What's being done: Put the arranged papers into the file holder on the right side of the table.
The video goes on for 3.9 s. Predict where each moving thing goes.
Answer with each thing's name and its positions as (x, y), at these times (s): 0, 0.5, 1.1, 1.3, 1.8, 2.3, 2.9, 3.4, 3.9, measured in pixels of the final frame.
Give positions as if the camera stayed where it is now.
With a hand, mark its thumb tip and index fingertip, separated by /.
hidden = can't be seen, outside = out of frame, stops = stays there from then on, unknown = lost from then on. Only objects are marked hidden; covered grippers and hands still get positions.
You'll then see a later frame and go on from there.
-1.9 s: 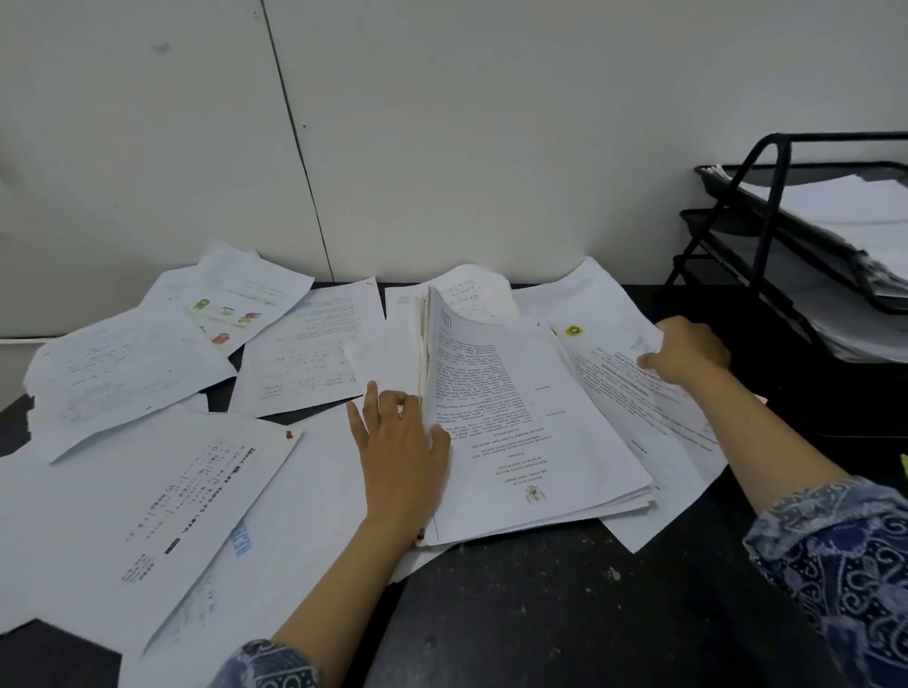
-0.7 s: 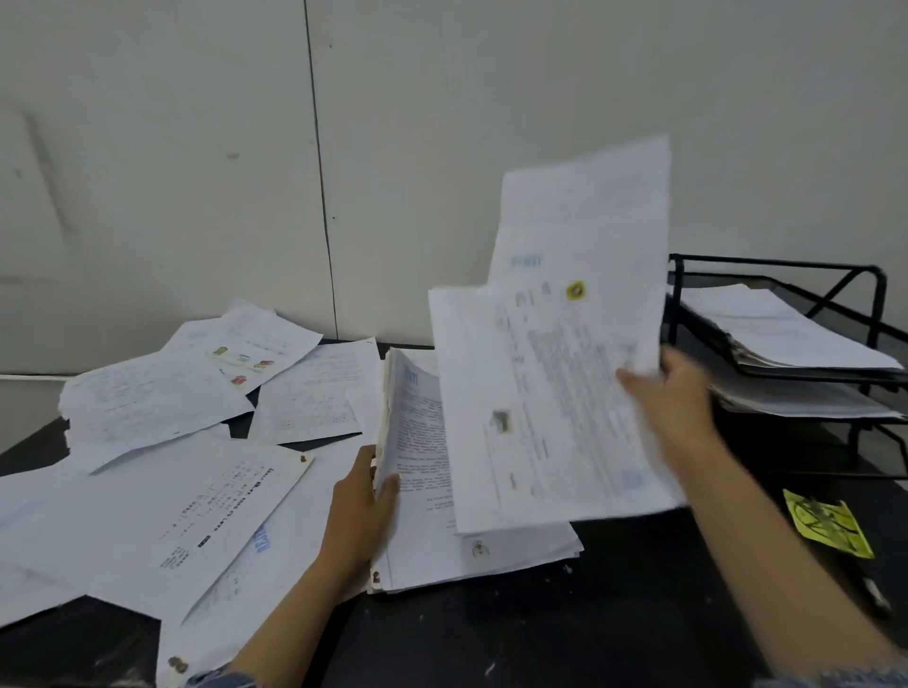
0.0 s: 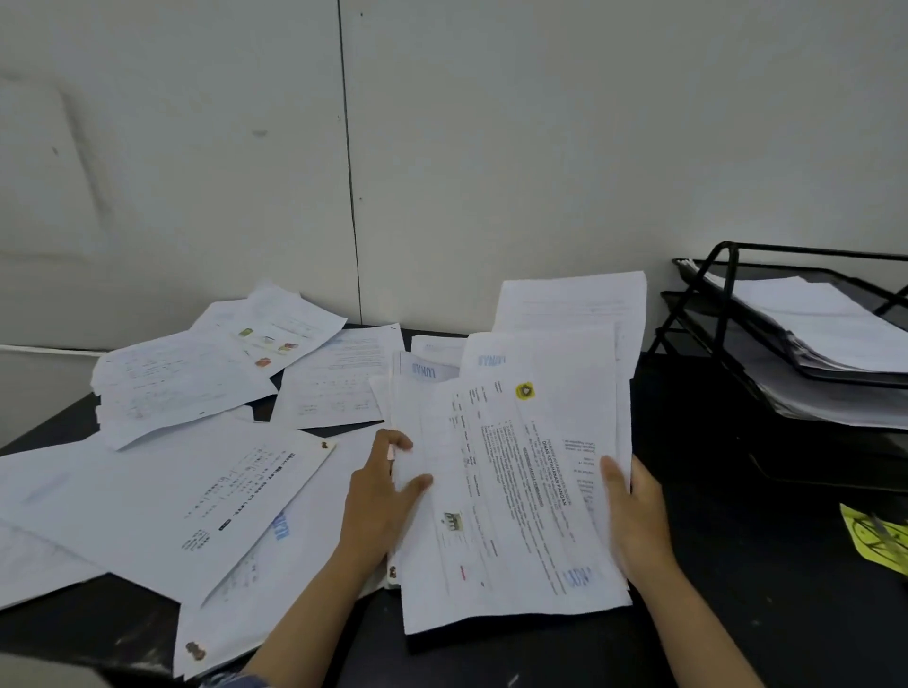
thick stack of papers: (414, 404) (476, 504) (489, 510) (490, 508) (441, 569) (494, 508) (554, 388) (548, 413) (538, 433)
letter with yellow logo: (511, 475) (483, 469) (495, 503) (497, 501) hidden hidden hidden hidden hidden
sheet stamped APPROVED: (575, 312) (547, 372) (674, 338) (722, 303) (503, 505) (494, 505) (551, 397) (549, 423) (540, 434)
left hand: (428, 474)/(409, 453) (398, 452)/(363, 402) (432, 467)/(369, 401) (430, 466)/(375, 401) (433, 459)/(378, 402) (438, 469)/(377, 400) (465, 383)/(452, 342) (468, 362)/(450, 315) (467, 326)/(464, 293)
right hand: (604, 460)/(591, 451) (585, 464)/(585, 460) (712, 459)/(721, 433) (725, 437)/(746, 406) (606, 500)/(585, 502) (574, 524)/(573, 516) (648, 395)/(678, 354) (623, 396)/(656, 350) (609, 415)/(636, 370)

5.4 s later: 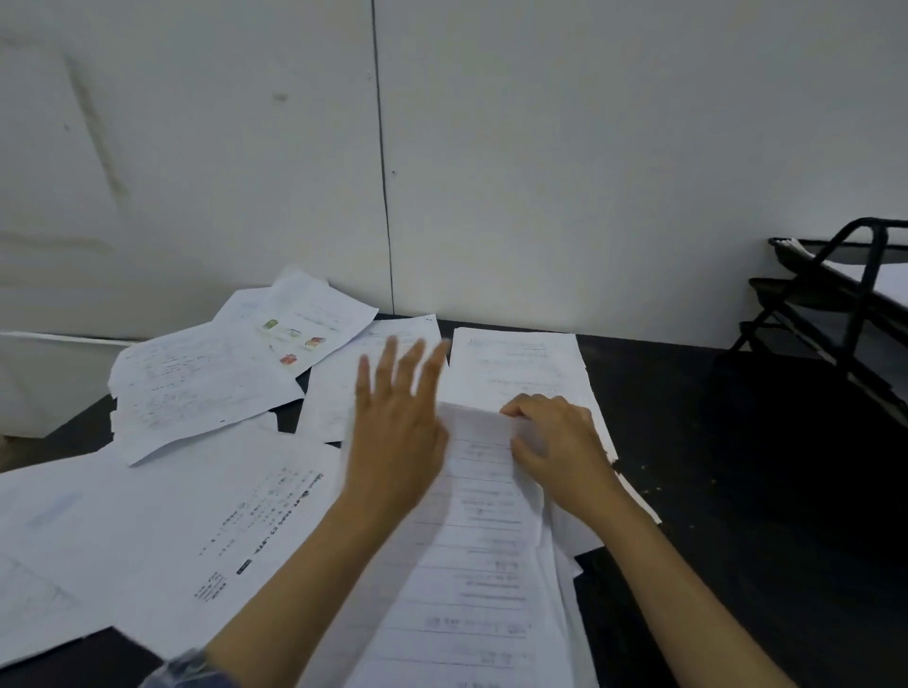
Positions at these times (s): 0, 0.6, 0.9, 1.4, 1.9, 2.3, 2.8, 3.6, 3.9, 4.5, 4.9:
thick stack of papers: (468, 567) (518, 505) (512, 499) (492, 488) (494, 487) (491, 487) (494, 492) (495, 496) stops
sheet stamped APPROVED: (461, 567) (501, 513) (496, 506) (482, 503) (483, 502) (486, 503) (484, 507) (485, 517) (484, 521) stops
worksheet with rust-stained corner: (518, 376) (518, 376) (546, 381) (606, 492) (621, 498) (626, 540) (629, 537) (632, 538) (632, 542) (633, 533) (632, 543)
sheet with colourful photos: hidden hidden hidden (551, 360) (551, 360) (551, 360) (546, 360) (576, 402) (576, 403) (571, 377) (626, 431)
left hand: (434, 417)/(437, 348) (494, 372)/(499, 397) (476, 370)/(485, 393) (462, 349)/(467, 369) (449, 346)/(462, 349) (441, 347)/(466, 383) (442, 352)/(468, 384) (441, 355)/(459, 376) (441, 357)/(458, 372) (431, 355)/(452, 368) (418, 350)/(452, 378)
right hand: (511, 433)/(497, 419) (616, 396)/(627, 382) (589, 430)/(615, 395) (647, 491)/(635, 484) (604, 459)/(611, 460) (615, 406)/(626, 420) (597, 437)/(607, 428) (655, 469)/(648, 444) (650, 472)/(665, 458) (637, 467)/(668, 466) (621, 486)/(650, 476)

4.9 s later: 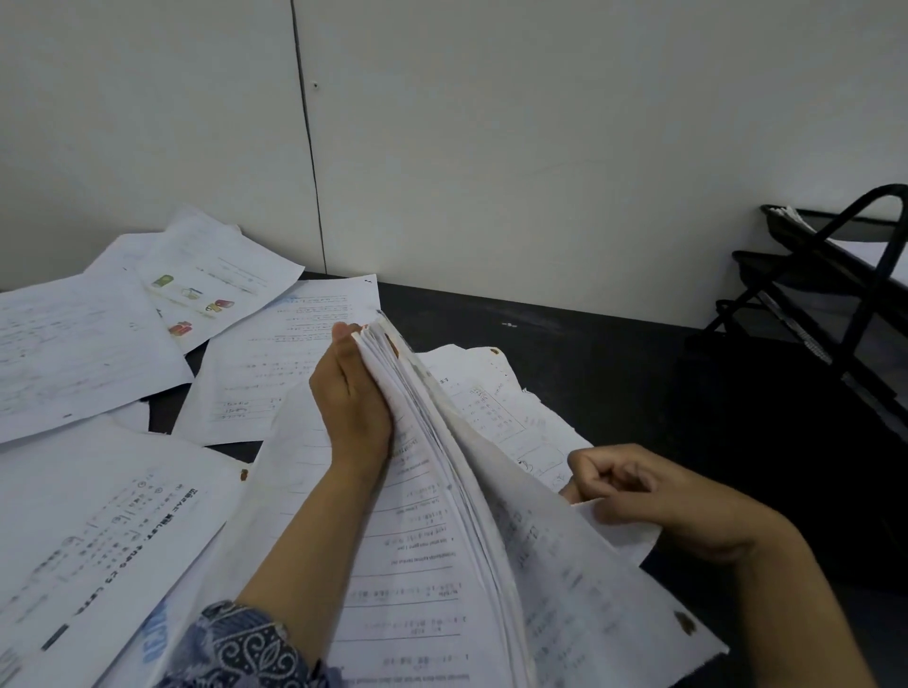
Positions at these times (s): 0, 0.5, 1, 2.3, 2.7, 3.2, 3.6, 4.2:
thick stack of papers: (426, 525) (429, 519) (435, 521) (431, 534) (440, 535) (494, 568) (715, 529) outside
sheet stamped APPROVED: (411, 553) (407, 555) (413, 556) (416, 556) (419, 556) (461, 590) (654, 537) outside
worksheet with rust-stained corner: (589, 582) (564, 592) (576, 587) (585, 605) (597, 596) hidden hidden hidden
worksheet with line drawings: (504, 418) (528, 456) (493, 434) hidden hidden hidden hidden hidden
plain white sheet with stained corner: (480, 363) (480, 363) (480, 363) (486, 433) hidden hidden hidden hidden
left hand: (334, 329)/(381, 365) (332, 331)/(352, 333) (339, 330)/(363, 322) (353, 325)/(377, 315) (340, 319)/(373, 338) (515, 194)/(506, 282) unknown
right hand: (581, 510)/(617, 502) (554, 424)/(575, 418) (505, 512)/(480, 462) (474, 450)/(476, 445) (500, 402)/(460, 423) (554, 557)/(574, 448) (875, 620)/outside outside

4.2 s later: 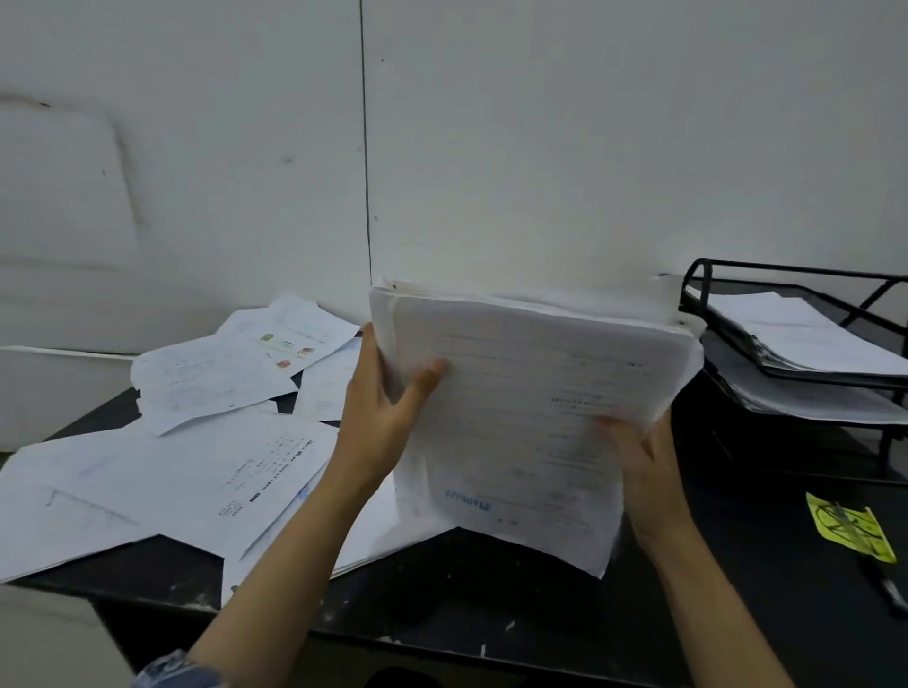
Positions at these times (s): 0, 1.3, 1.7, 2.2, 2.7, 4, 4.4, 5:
thick stack of papers: (525, 418) (509, 400) (503, 397) (506, 401) (529, 407) hidden hidden (601, 519)
sheet stamped APPROVED: (525, 426) (509, 405) (503, 400) (506, 403) (530, 409) hidden hidden (607, 542)
papers stamped REJECTED: (369, 525) (369, 525) (369, 525) (369, 525) (369, 525) hidden (379, 483) (471, 495)
left hand: (444, 356)/(416, 309) (427, 355)/(420, 335) (433, 355)/(420, 329) (441, 365)/(431, 341) (465, 372)/(447, 347) unknown
right hand: (591, 413)/(621, 357) (605, 421)/(603, 437) (601, 427)/(587, 441) (607, 393)/(561, 394) (606, 414)/(610, 395) unknown

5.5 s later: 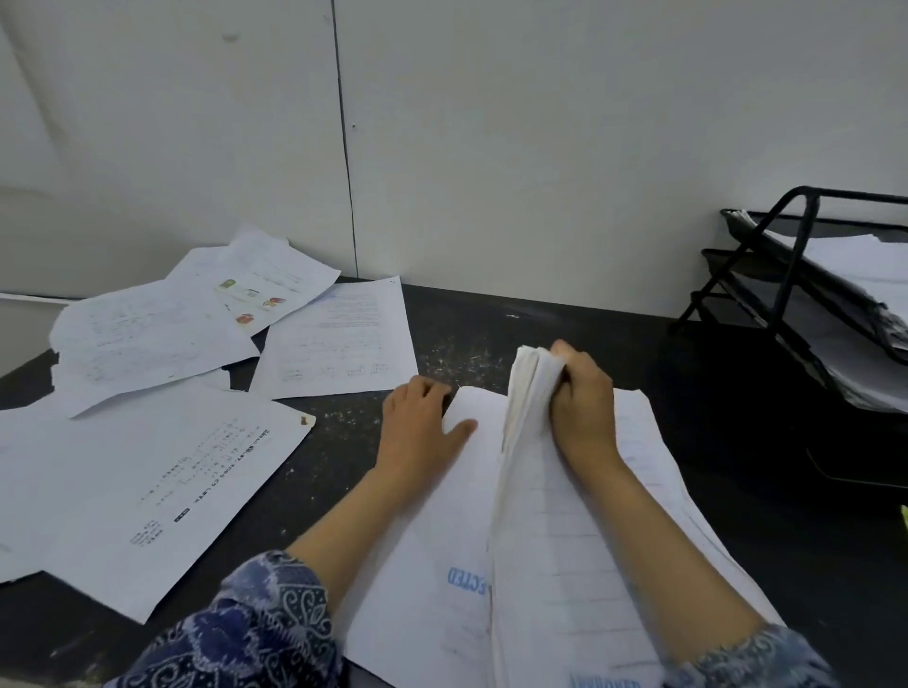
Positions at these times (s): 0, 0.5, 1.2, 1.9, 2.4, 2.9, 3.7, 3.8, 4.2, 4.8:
thick stack of papers: (567, 539) (552, 515) (560, 508) (560, 510) (556, 509) (553, 512) (509, 399) (507, 398) (489, 384) (411, 495)
sheet stamped APPROVED: (575, 553) (553, 505) (556, 501) (556, 504) (553, 504) (550, 511) (497, 444) (493, 443) (471, 405) (395, 512)
papers stamped REJECTED: (433, 546) (441, 523) (446, 516) (446, 523) (439, 532) (430, 581) hidden hidden hidden hidden
left hand: (472, 417)/(452, 389) (475, 404)/(477, 402) (488, 394)/(491, 379) (483, 425)/(481, 369) (488, 377)/(504, 403) (508, 449)/(494, 439) (389, 291)/(403, 298) (382, 294)/(363, 243) (405, 324)/(367, 295) (309, 429)/(295, 411)
right hand: (553, 357)/(548, 385) (531, 380)/(520, 374) (536, 371)/(529, 372) (540, 375)/(535, 374) (531, 375)/(530, 394) (521, 371)/(536, 362) (629, 374)/(656, 312) (610, 400)/(647, 330) (558, 417)/(574, 361) (485, 477)/(494, 439)

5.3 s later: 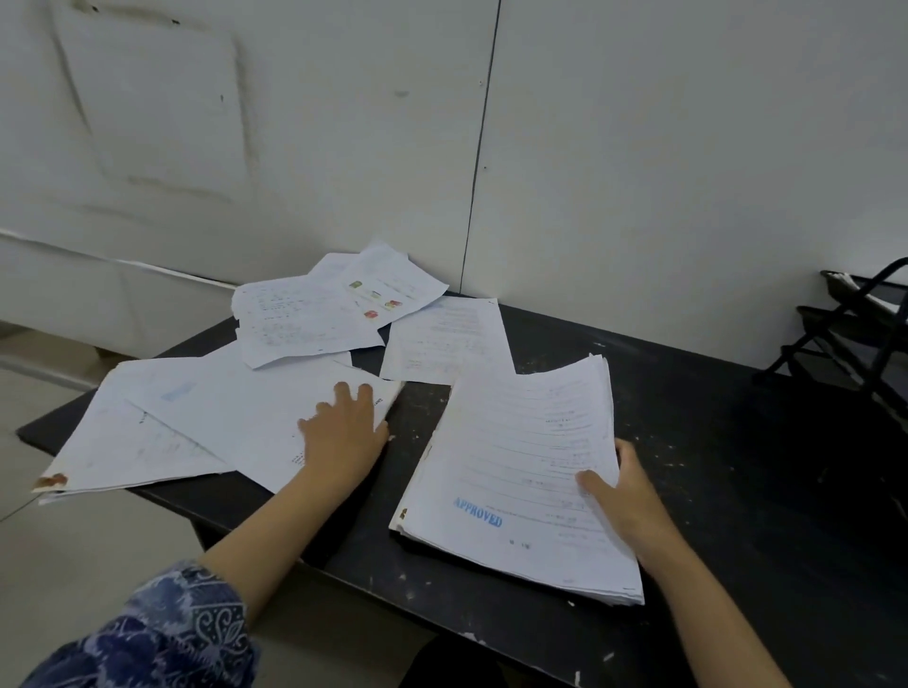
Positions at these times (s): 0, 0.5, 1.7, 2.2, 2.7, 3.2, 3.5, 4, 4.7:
thick stack of papers: (518, 475) (517, 476) (520, 473) (607, 584) stops
sheet stamped APPROVED: (518, 475) (518, 476) (523, 474) (556, 549) hidden hidden hidden hidden hidden
papers with bold black heading: (263, 411) (234, 403) (236, 413) (479, 405) (514, 465) (514, 458) (512, 456) (519, 452) (530, 460)
left hand: (382, 417)/(359, 388) (372, 416)/(333, 401) (348, 410)/(324, 403) (496, 508)/(525, 502) (510, 583)/(503, 571) (387, 420)/(368, 396) (410, 403)/(400, 392) (417, 380)/(437, 375) (424, 403)/(430, 405)
right hand: (578, 471)/(593, 441) (578, 471)/(593, 441) (576, 470)/(593, 439) (586, 468)/(590, 447) (593, 438)/(580, 442) (589, 477)/(591, 446) (590, 476)/(589, 443) (596, 474)/(591, 443) (622, 483)/(615, 447)

